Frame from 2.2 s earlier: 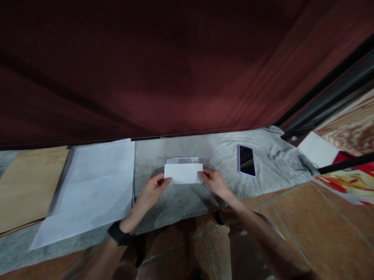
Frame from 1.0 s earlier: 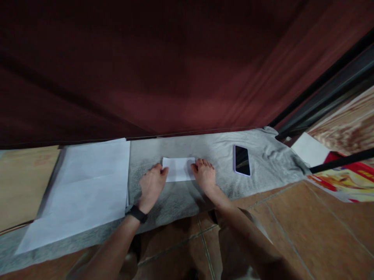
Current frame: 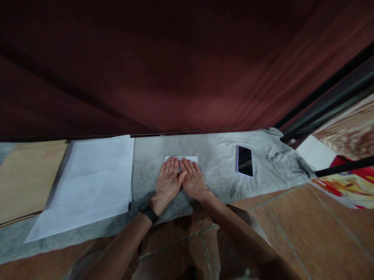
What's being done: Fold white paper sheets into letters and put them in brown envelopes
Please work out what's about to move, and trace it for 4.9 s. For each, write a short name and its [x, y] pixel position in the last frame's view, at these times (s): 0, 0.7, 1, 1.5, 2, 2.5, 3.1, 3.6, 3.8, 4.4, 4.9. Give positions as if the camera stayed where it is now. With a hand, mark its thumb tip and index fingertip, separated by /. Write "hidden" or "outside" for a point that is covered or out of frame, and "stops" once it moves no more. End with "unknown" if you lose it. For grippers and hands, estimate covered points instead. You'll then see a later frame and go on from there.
folded white paper sheet: [181, 167] [182, 168] [181, 166] [181, 168] [181, 168] [190, 155] [181, 175] stops
left hand: [183, 173]/[178, 160] [172, 174]/[167, 161] [171, 174]/[166, 161] [169, 175]/[165, 164] [169, 173]/[167, 160] [163, 162]/[159, 154] [171, 171]/[173, 163] [174, 169]/[176, 160] [185, 177]/[179, 163] [172, 181]/[167, 167] [170, 182]/[166, 168]
right hand: [183, 175]/[180, 163] [199, 168]/[200, 157] [177, 181]/[178, 166] [185, 181]/[192, 164] [189, 181]/[185, 170] [196, 162]/[191, 161] [197, 168]/[197, 163] [180, 179]/[176, 166] [179, 183]/[177, 168] [195, 172]/[195, 160] [181, 181]/[179, 168]

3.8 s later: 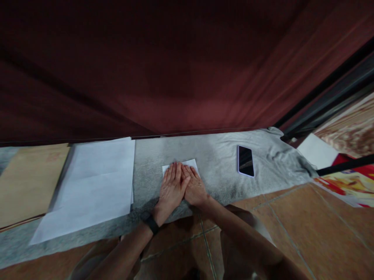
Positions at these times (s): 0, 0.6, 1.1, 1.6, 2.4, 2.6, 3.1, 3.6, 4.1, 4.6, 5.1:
folded white paper sheet: [181, 173] [181, 174] [180, 174] [180, 175] [182, 174] [182, 175] [182, 168] [185, 177] [185, 178] [183, 179] [188, 180]
brown envelope: [32, 181] [32, 181] [32, 181] [32, 181] [32, 181] [32, 181] [32, 181] [32, 181] [32, 181] [32, 181] outside
left hand: [186, 178]/[180, 164] [173, 182]/[168, 168] [171, 183]/[167, 169] [184, 184]/[182, 168] [174, 186]/[168, 171] [173, 186]/[169, 171] [153, 167]/[154, 160] [169, 177]/[162, 165] [173, 177]/[171, 164] [172, 179]/[167, 168] unknown
right hand: [180, 184]/[177, 169] [195, 173]/[196, 161] [182, 182]/[180, 169] [189, 179]/[188, 165] [197, 174]/[197, 165] [195, 174]/[196, 167] [198, 166]/[198, 165] [201, 169]/[196, 168] [196, 172]/[192, 164] [196, 173]/[191, 168] [199, 173]/[195, 168]

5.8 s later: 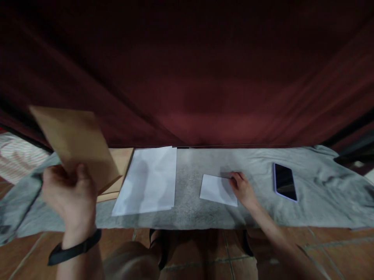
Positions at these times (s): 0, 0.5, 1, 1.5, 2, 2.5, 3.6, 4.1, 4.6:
folded white paper sheet: [219, 191] [238, 196] [238, 196] [238, 196] [238, 196] [238, 196] [238, 196] [225, 187] [250, 171]
brown envelope: [79, 148] [193, 161] [206, 166] [213, 183] [213, 187] [212, 185] [205, 186] [192, 171] [191, 175]
left hand: [97, 168]/[85, 168] [202, 173]/[197, 169] [214, 182]/[210, 185] [215, 199]/[221, 172] [210, 199]/[219, 175] [210, 197]/[214, 171] [203, 192]/[211, 171] [195, 180]/[191, 157] [191, 185]/[192, 162]
right hand: [231, 180]/[227, 174] [216, 183]/[212, 178] [228, 175]/[225, 175] [236, 183]/[231, 181] [232, 185]/[228, 181] [248, 175]/[243, 176] [239, 180]/[233, 172] [226, 189]/[234, 184] [250, 174]/[253, 176]

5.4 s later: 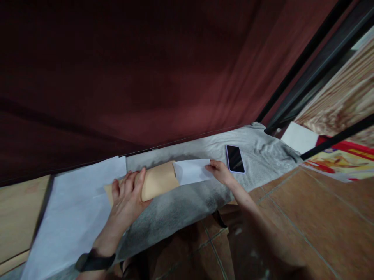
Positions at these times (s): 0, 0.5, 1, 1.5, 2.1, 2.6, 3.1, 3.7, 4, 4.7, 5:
brown envelope: [145, 185] [159, 185] [164, 185] [167, 180] [161, 177] [163, 171] [175, 179] stops
left hand: [150, 194]/[144, 170] [161, 193]/[158, 169] [166, 193]/[164, 170] [170, 193]/[166, 171] [168, 185]/[167, 178] [168, 183]/[166, 180] [168, 182]/[160, 173] [183, 164]/[182, 154] [185, 181]/[185, 168] [181, 210]/[183, 197] [175, 206]/[179, 202]
right hand: [205, 168]/[206, 172] [193, 173]/[193, 179] unknown

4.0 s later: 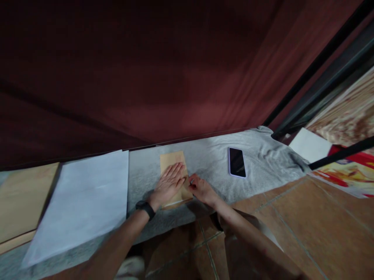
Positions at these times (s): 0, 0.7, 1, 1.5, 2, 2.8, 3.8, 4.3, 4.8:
brown envelope: [175, 178] [175, 178] [174, 176] [175, 176] [175, 178] [175, 176] [181, 158] [172, 169] [173, 177]
left hand: [183, 180]/[185, 167] [177, 209]/[181, 196] [171, 204]/[176, 201] [169, 202]/[174, 197] [170, 206]/[178, 195] [164, 208]/[177, 197] [159, 190]/[152, 173] [171, 189]/[170, 187] [169, 195]/[164, 196]
right hand: [190, 187]/[187, 184] [192, 192]/[188, 190] [187, 201]/[185, 200] [173, 222]/[171, 204] [177, 222]/[179, 198] [178, 207]/[180, 194] [194, 179]/[189, 176] [180, 190]/[180, 184] [189, 193]/[188, 185]

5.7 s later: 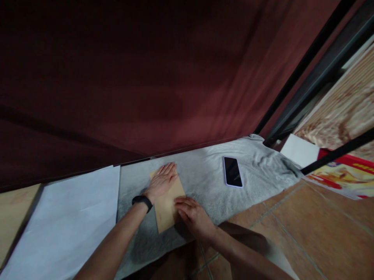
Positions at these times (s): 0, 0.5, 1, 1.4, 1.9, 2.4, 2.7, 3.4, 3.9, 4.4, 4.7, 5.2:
brown envelope: [168, 197] [171, 194] [170, 197] [169, 198] [169, 199] [168, 198] [169, 198] [168, 195] [174, 182] [180, 177] [192, 170] [197, 171]
left hand: [175, 176]/[177, 167] [182, 208]/[185, 191] [187, 239]/[190, 217] [191, 243]/[190, 221] [187, 245]/[191, 218] [188, 252]/[190, 222] [188, 258]/[189, 227] [180, 236]/[184, 216] [164, 209]/[162, 195] [169, 205]/[168, 187] [173, 213]/[184, 200] [171, 213]/[178, 199]
right hand: [179, 212]/[173, 208] [189, 201]/[184, 202] [184, 201]/[177, 201] [169, 209]/[163, 198] [164, 189]/[165, 175] [168, 200]/[164, 187] [176, 182]/[178, 171] [186, 211]/[188, 212] [190, 203]/[193, 198] [192, 197]/[197, 196] [204, 187]/[206, 187] [214, 187]/[216, 179]

